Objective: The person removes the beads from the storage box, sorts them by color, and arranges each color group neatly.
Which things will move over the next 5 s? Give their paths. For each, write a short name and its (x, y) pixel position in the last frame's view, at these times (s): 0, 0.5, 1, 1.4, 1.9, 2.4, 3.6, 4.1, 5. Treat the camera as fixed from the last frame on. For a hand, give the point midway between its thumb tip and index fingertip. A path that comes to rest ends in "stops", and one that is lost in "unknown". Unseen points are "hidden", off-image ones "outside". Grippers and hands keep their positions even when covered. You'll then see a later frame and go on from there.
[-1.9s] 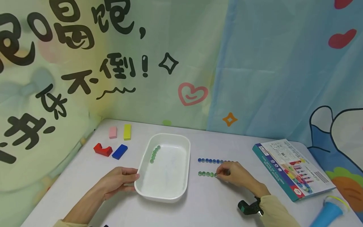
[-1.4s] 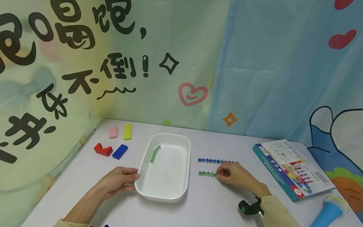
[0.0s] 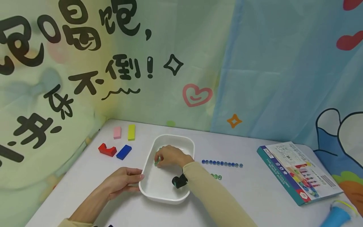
green glass bead: (156, 164) (157, 157) (198, 148) (221, 169) (224, 178) stops
green glass bead: (157, 159) (157, 159) (157, 159) (157, 159) (157, 159) (157, 159) (157, 159) (157, 160) (225, 164)
right hand: (162, 163) (164, 156) (202, 149) (225, 169) (228, 177) (228, 174) (164, 159) (163, 160) (227, 163)

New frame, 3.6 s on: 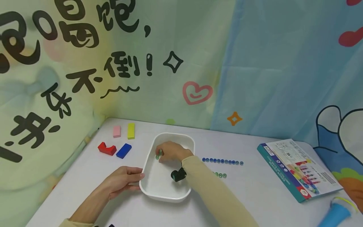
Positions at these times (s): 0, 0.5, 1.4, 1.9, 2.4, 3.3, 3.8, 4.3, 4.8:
green glass bead: (157, 158) (157, 159) (226, 162) (230, 176) stops
green glass bead: (158, 154) (158, 154) (158, 154) (158, 154) (158, 154) (158, 154) (158, 154) (161, 157) (185, 145)
right hand: (164, 158) (163, 159) (227, 161) (232, 174) (232, 172) (169, 145) (164, 155) (166, 156) (190, 146)

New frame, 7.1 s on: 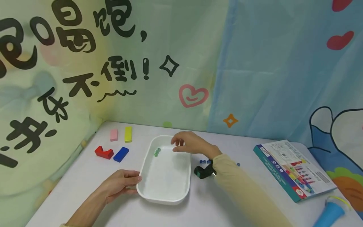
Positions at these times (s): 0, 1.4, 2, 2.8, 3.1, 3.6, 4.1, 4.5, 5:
green glass bead: (159, 149) (159, 153) (194, 148) (235, 177) stops
right hand: (178, 148) (162, 159) (198, 149) (237, 177) (237, 177) (236, 177) (223, 158) (177, 147) (162, 154)

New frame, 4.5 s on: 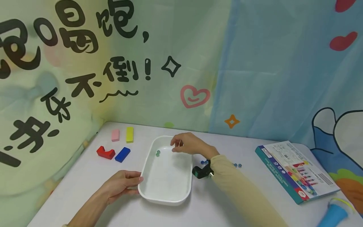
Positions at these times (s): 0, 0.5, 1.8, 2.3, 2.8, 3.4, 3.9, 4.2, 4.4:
green glass bead: (158, 155) (158, 155) (216, 152) (240, 171) (240, 178) stops
right hand: (178, 148) (163, 155) (218, 153) (242, 170) (242, 177) (242, 177) (218, 153) (175, 147) (167, 148)

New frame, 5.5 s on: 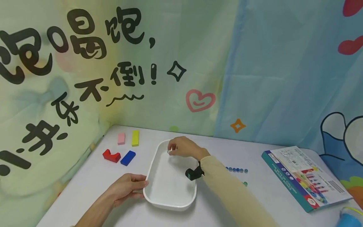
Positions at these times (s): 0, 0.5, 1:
green glass bead: (168, 151) (219, 158) hidden
right hand: (175, 152) (222, 158) unknown

